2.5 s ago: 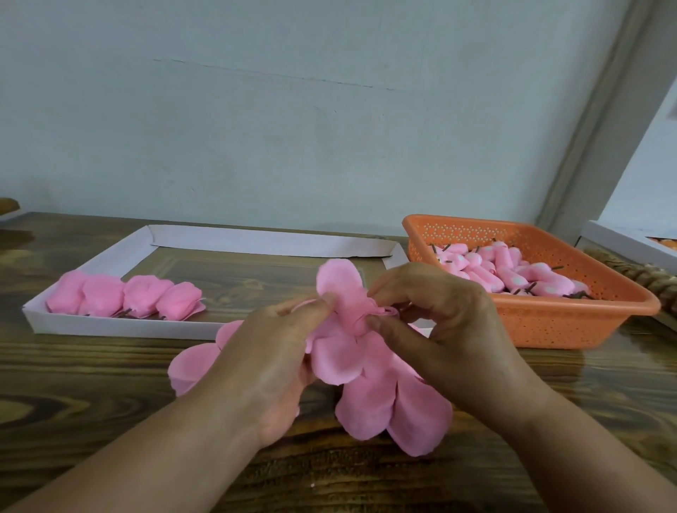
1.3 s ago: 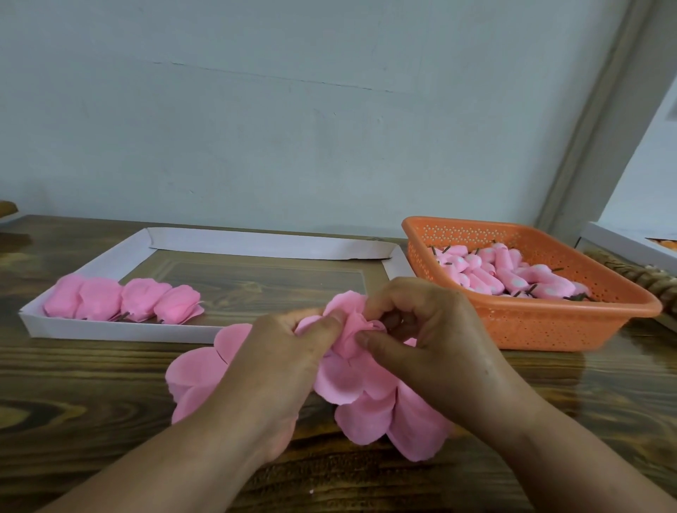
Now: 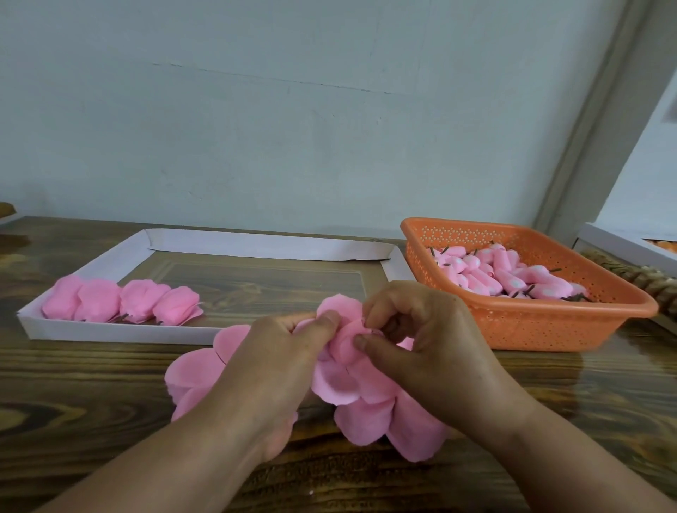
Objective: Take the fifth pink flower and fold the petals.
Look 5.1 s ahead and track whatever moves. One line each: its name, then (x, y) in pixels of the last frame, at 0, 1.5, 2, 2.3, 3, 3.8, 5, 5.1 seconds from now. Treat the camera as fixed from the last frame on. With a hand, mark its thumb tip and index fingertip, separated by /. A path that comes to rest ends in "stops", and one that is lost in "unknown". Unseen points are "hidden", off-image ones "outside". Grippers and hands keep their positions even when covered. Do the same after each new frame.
pink fabric flower bud: (348, 344) (349, 350) (365, 356) (364, 349) (367, 344) (368, 347) (354, 332) (354, 334)
left hand: (343, 308)/(364, 327) (332, 292)/(353, 354) (350, 307)/(391, 327) (338, 277)/(411, 349) (363, 318)/(381, 319) (371, 326)/(394, 312) (332, 307)/(364, 332) (331, 305)/(358, 328)
right hand: (357, 337)/(369, 341) (363, 333)/(355, 342) (369, 329)/(346, 325) (364, 326)/(357, 326) (372, 317)/(371, 309) (381, 354)/(364, 327) (369, 322)/(367, 320) (370, 324)/(363, 322)

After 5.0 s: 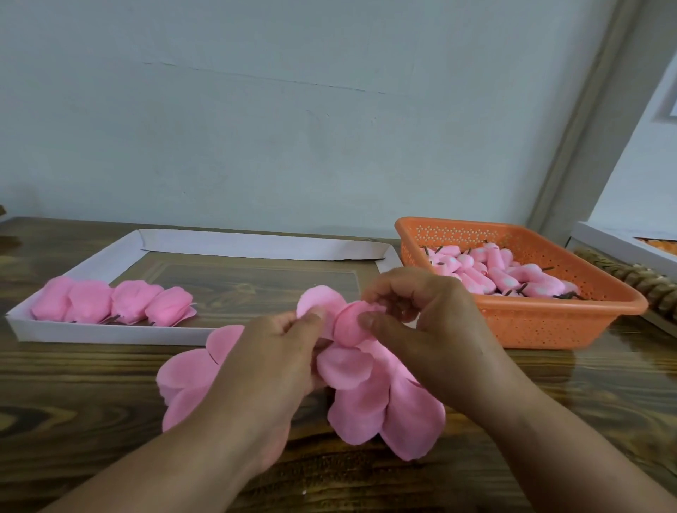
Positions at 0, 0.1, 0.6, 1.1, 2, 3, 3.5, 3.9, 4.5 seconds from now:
pink fabric flower bud: (347, 331) (347, 333) (364, 357) (371, 364) (363, 340) (353, 341) (365, 353) (362, 352) (363, 339)
left hand: (325, 306)/(357, 331) (324, 304)/(352, 327) (357, 311)/(396, 335) (372, 338)/(392, 346) (327, 334)/(353, 314) (348, 322)/(361, 331) (366, 340)/(384, 314) (365, 331)/(387, 314) (356, 336)/(379, 320)
right hand: (362, 321)/(360, 319) (363, 323)/(355, 321) (367, 337)/(355, 331) (365, 334)/(371, 330) (373, 319)/(382, 321) (356, 321)/(366, 327) (359, 318)/(369, 328) (355, 318)/(361, 331) (388, 333)/(366, 336)

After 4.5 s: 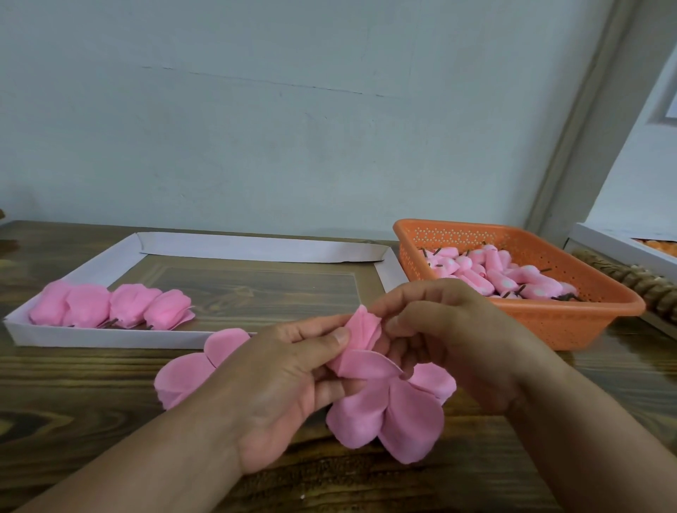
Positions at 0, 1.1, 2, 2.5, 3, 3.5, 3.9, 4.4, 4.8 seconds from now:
pink fabric flower bud: (361, 342) (369, 331) (372, 351) (383, 340) (381, 338) (377, 346) (374, 350) (368, 348) (369, 336)
left hand: (353, 339)/(376, 322) (358, 326)/(390, 316) (368, 343)/(392, 330) (376, 311)/(386, 337) (385, 397)/(381, 345) (375, 356)/(374, 352) (373, 348)/(366, 354) (365, 339)/(360, 336) (344, 319)/(359, 328)
right hand: (385, 336)/(363, 339) (381, 329)/(367, 314) (369, 340)/(368, 338) (383, 323)/(380, 326) (383, 319)/(385, 323) (381, 328)/(379, 330) (375, 334)/(373, 337) (367, 326)/(371, 333) (372, 316)/(379, 327)

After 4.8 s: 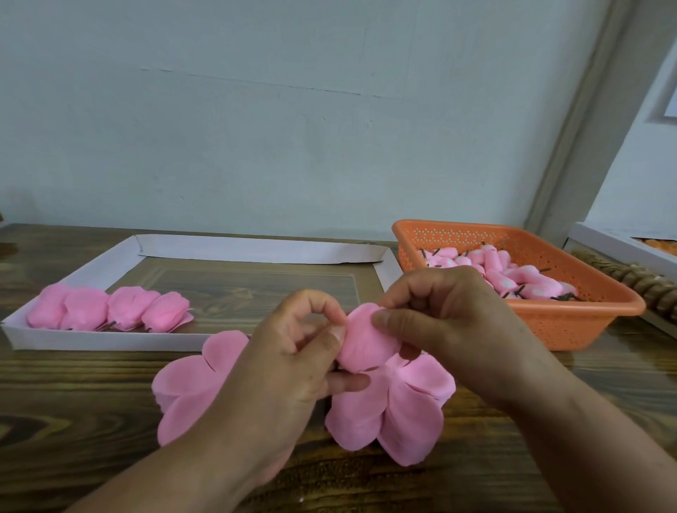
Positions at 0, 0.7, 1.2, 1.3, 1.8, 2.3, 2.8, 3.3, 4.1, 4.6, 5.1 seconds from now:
pink fabric flower bud: (367, 337) (375, 339) (367, 321) (362, 315) (354, 305) (357, 306) (353, 308) (353, 307) (355, 321) (363, 333) (361, 333)
left hand: (342, 321)/(357, 330) (366, 341)/(395, 316) (358, 328)/(390, 316) (351, 318)/(386, 308) (340, 306)/(376, 289) (344, 308)/(383, 296) (342, 305)/(374, 285) (344, 313)/(373, 289) (353, 316)/(385, 304) (363, 328)/(394, 322) (366, 342)/(388, 338)
right hand: (370, 318)/(377, 328) (371, 310)/(369, 321) (391, 274)/(379, 290) (406, 265)/(403, 292) (358, 323)/(379, 330) (367, 313)/(378, 318) (352, 325)/(373, 324) (329, 351)/(357, 319) (381, 319)/(359, 316) (378, 343)/(355, 341) (387, 341)/(383, 342)

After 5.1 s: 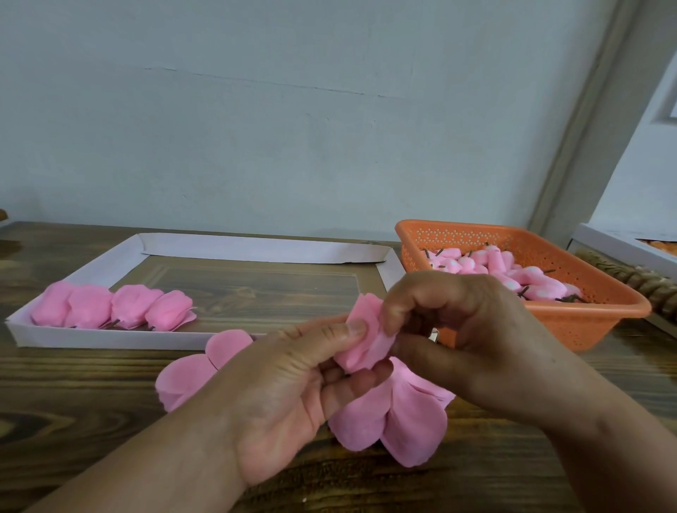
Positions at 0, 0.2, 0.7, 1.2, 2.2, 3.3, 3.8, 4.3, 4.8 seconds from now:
pink fabric flower bud: (365, 333) (360, 332) (362, 345) (368, 347) (366, 341) (338, 289) (334, 295) (332, 296) (306, 310)
left hand: (370, 342)/(392, 338) (369, 341)/(391, 338) (377, 346)/(394, 346) (380, 348)/(402, 349) (377, 351)/(401, 340) (335, 290)/(366, 275) (341, 301)/(366, 295) (349, 304)/(374, 297) (326, 315)/(378, 274)
right hand: (392, 341)/(388, 342) (385, 334)/(385, 334) (391, 354)/(352, 342) (382, 352)/(386, 359) (368, 313)/(367, 331) (320, 325)/(351, 313) (338, 314)/(352, 317) (359, 306)/(357, 308) (319, 345)/(321, 318)

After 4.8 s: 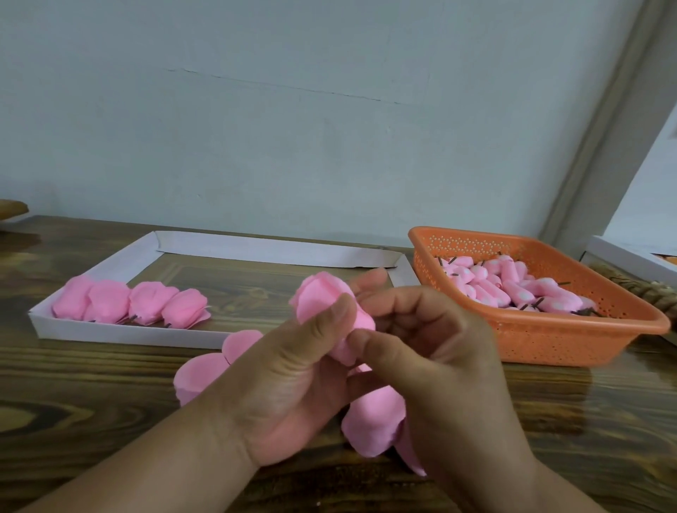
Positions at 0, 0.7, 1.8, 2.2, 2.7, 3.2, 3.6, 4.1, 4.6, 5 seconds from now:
pink fabric flower bud: (332, 314) (313, 322) (308, 312) (281, 294) (268, 293) (282, 304) (293, 310) (311, 330) (323, 344) (332, 348)
pink five-petal fabric sheet: (377, 402) (377, 402) (377, 402) (377, 402) (377, 402) (396, 394) (395, 394) (411, 372) (402, 381) (403, 396)
left hand: (359, 321)/(402, 281) (345, 271)/(360, 320) (354, 322)/(360, 341) (310, 259)/(321, 296) (291, 230)/(293, 302) (311, 250)/(311, 315) (327, 259)/(325, 328) (344, 282)/(337, 354) (360, 298)/(351, 371) (369, 300)/(348, 378)
right hand: (343, 350)/(346, 323) (317, 364)/(319, 315) (315, 358)/(310, 388) (419, 276)/(426, 306) (405, 329)/(412, 327) (376, 423)/(379, 406) (388, 391)/(388, 395) (410, 335)/(410, 350) (389, 341)/(386, 352) (381, 350)/(371, 345)

